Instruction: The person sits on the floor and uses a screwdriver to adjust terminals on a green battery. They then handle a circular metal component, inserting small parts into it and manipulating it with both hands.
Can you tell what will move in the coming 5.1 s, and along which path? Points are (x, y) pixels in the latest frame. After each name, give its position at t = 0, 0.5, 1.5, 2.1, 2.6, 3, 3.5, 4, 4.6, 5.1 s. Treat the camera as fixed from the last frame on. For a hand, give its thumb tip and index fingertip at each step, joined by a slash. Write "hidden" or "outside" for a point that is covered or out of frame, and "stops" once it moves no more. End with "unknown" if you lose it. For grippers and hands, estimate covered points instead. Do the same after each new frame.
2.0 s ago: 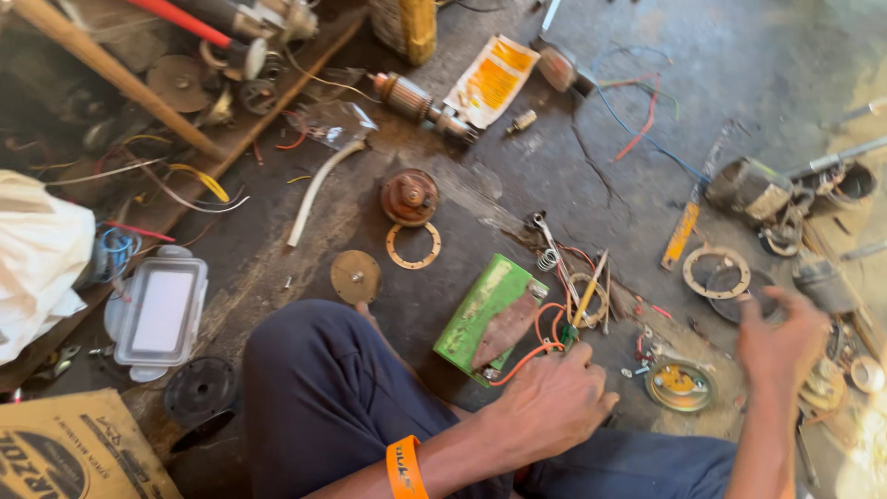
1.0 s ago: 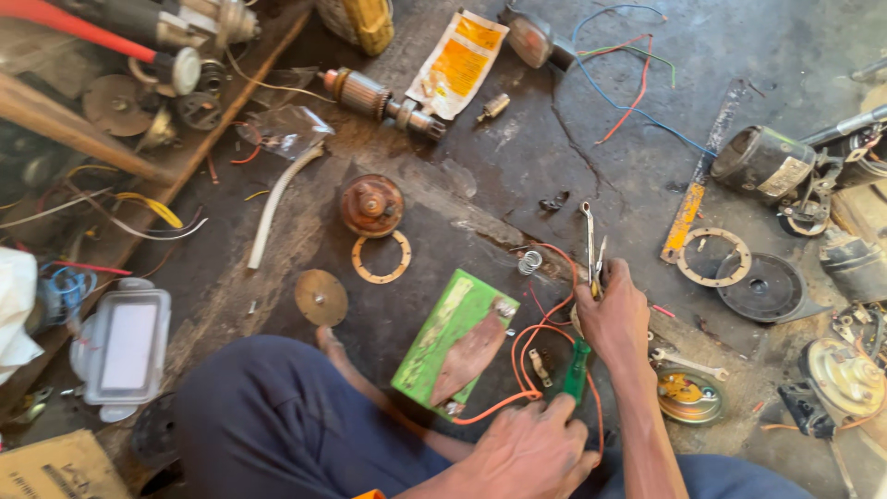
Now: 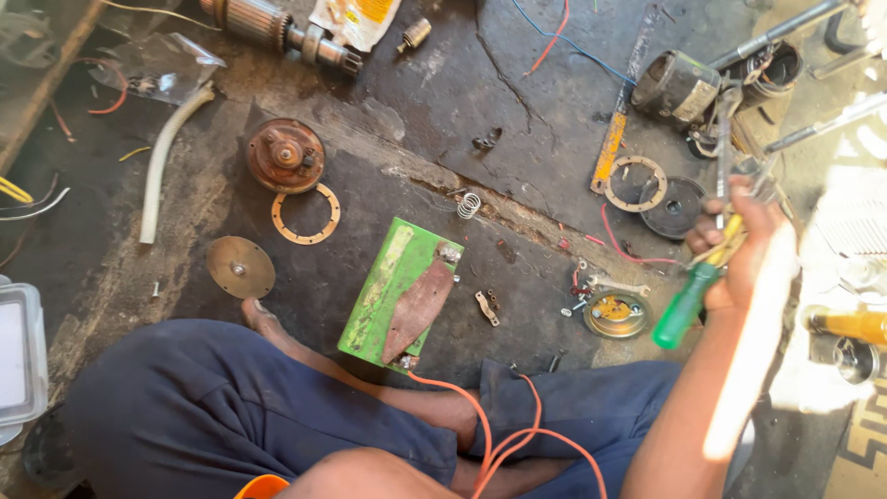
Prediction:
bunch of tools (green screwdriver, spanner, gasket): (721, 243) (644, 230) (509, 224) stops
round metal horn housing with orange coil: (617, 313) (617, 313) (805, 323) (753, 340) (771, 349) (775, 352) (774, 353) (647, 333) (637, 332) (637, 332)
orange wire: (506, 437) (500, 446) (514, 434) (517, 410) (524, 402) (513, 370) (516, 372) (522, 371) (519, 362) (516, 357)
left hand: outside outside outside outside outside (456, 399)/(464, 395) (460, 398)/(468, 395) (467, 403)/(476, 396) (472, 403)/(477, 395) (475, 406)/(482, 390)
right hand: (741, 194)/(736, 185) (657, 182)/(649, 176) (831, 338)/(841, 338) (797, 343)/(789, 331) (810, 358)/(815, 342) (815, 356)/(808, 337) (815, 354)/(806, 336) (672, 321)/(682, 324) (646, 285)/(648, 277) (556, 240)/(568, 222)

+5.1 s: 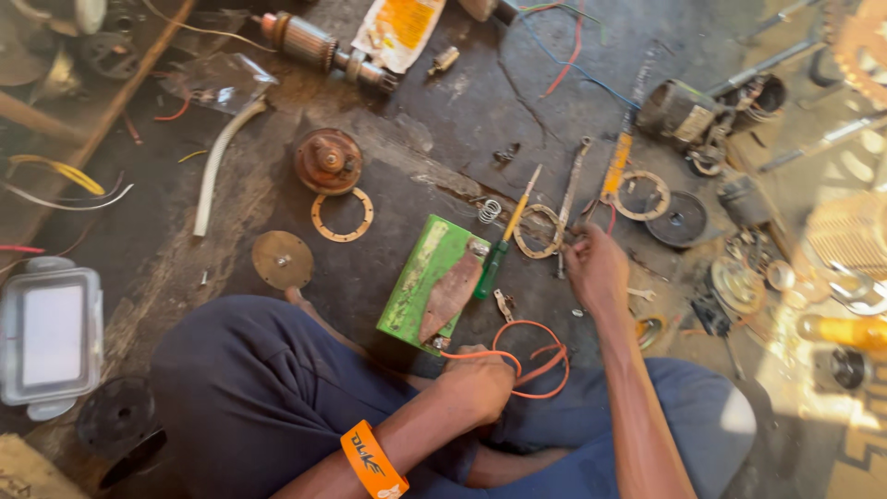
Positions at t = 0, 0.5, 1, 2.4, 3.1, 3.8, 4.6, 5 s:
orange wire: (527, 360) (531, 358) (528, 358) (544, 350) (443, 394) stops
green battery: (432, 284) (432, 284) (432, 284) (432, 284) (432, 284) (453, 280) (445, 282) (445, 281)
small metal contact strip: hidden hidden hidden hidden (516, 261) (487, 298) (470, 302) (470, 301)
metal coil spring: (489, 211) (489, 211) (491, 210) hidden hidden (556, 269) stops
left hand: (486, 407)/(493, 392) (485, 423)/(486, 398) (499, 421)/(505, 402) (525, 391)/(533, 381) (477, 440)/(448, 403) (456, 302)/(492, 257) (449, 306)/(479, 261) (447, 301)/(478, 260)
right hand: (564, 251)/(576, 235) (549, 231)/(554, 212) (496, 220)/(493, 188) (505, 206)/(507, 200) (528, 261)/(522, 249) (496, 290)/(497, 296) (480, 297)/(485, 303) (497, 284)/(493, 295)

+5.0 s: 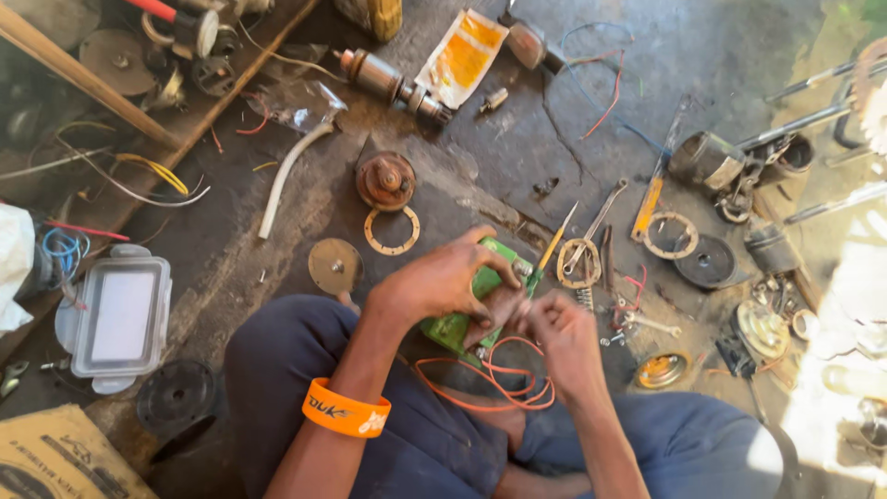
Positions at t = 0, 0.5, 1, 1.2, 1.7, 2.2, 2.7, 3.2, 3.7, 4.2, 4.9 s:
right hand: (526, 309)/(521, 320) (509, 316)/(511, 329) (506, 317)/(509, 329) (499, 318)/(504, 333) (498, 316)/(500, 330) (503, 320)/(504, 327) (515, 314)/(511, 313) (508, 319)/(505, 340) (516, 307)/(505, 331) (508, 311)/(502, 337) (505, 318)/(512, 350)

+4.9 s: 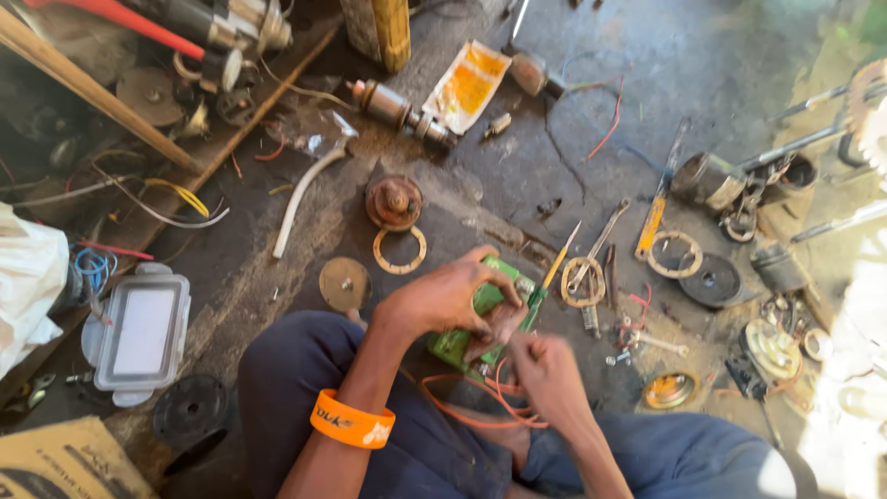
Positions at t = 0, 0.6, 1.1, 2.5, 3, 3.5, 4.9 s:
small metal contact strip: hidden hidden hidden hidden hidden (528, 313) (520, 333)
left hand: (483, 338)/(511, 296) (481, 333)/(512, 299) (476, 335)/(509, 298) (477, 337)/(505, 296) (477, 338)/(509, 303) (490, 320)/(507, 298) (496, 324)/(513, 296)
right hand: (511, 335)/(518, 368) (517, 326)/(513, 356) (513, 333)/(515, 362) (509, 331)/(516, 364) (498, 331)/(507, 366) (531, 326)/(524, 305) (527, 332)/(523, 340)

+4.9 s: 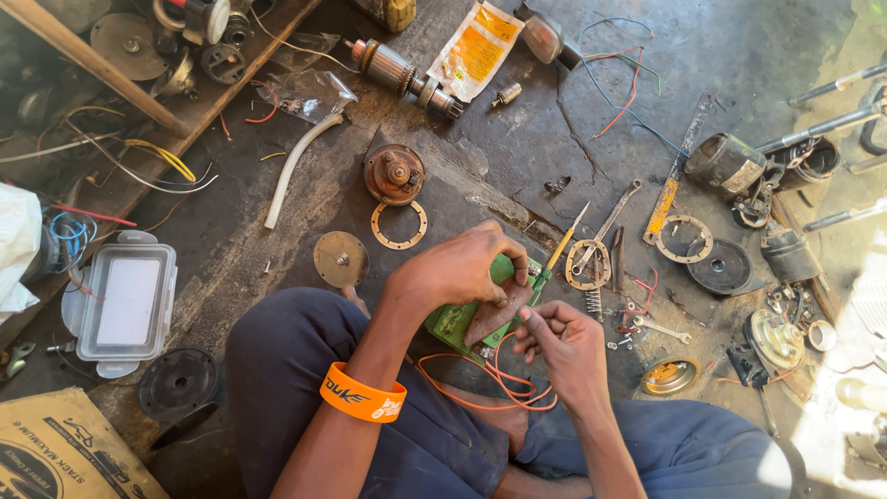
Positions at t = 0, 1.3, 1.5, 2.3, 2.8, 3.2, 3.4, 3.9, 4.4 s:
small metal contact strip: (520, 315) hidden hidden hidden hidden hidden (542, 282) (526, 302) (526, 311)
left hand: (496, 305)/(515, 278) (503, 298)/(511, 268) (496, 307)/(501, 272) stops
right hand: (527, 314)/(523, 322) (527, 300)/(529, 338) (520, 315)/(518, 345) (515, 309)/(517, 338) (504, 316)/(513, 347) (516, 313)/(517, 343) (550, 289)/(554, 314) (537, 314)/(539, 290) (533, 314)/(530, 298)

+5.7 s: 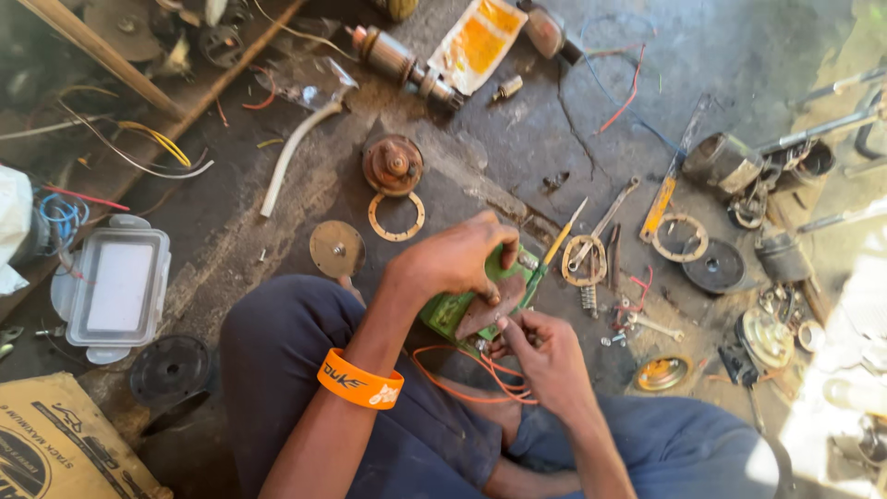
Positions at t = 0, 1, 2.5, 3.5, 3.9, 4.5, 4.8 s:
round metal horn housing with orange coil: (663, 374) (663, 374) (663, 374) (663, 374) (663, 374) (640, 376) (643, 354)
green battery: (478, 295) (471, 295) (461, 290) stops
small metal contact strip: (498, 324) (557, 324) outside (551, 318) stops
left hand: (490, 304)/(498, 263) (478, 301)/(486, 265) (592, 395)/(593, 363) (539, 446)/(523, 401) (538, 448)/(525, 400) (524, 421)/(526, 414) (591, 384)/(576, 344)
right hand: (501, 321)/(499, 337) (557, 331)/(561, 330) outside (550, 331)/(548, 309) (567, 317)/(570, 300) (658, 374)/(656, 362) (670, 364)/(668, 349)

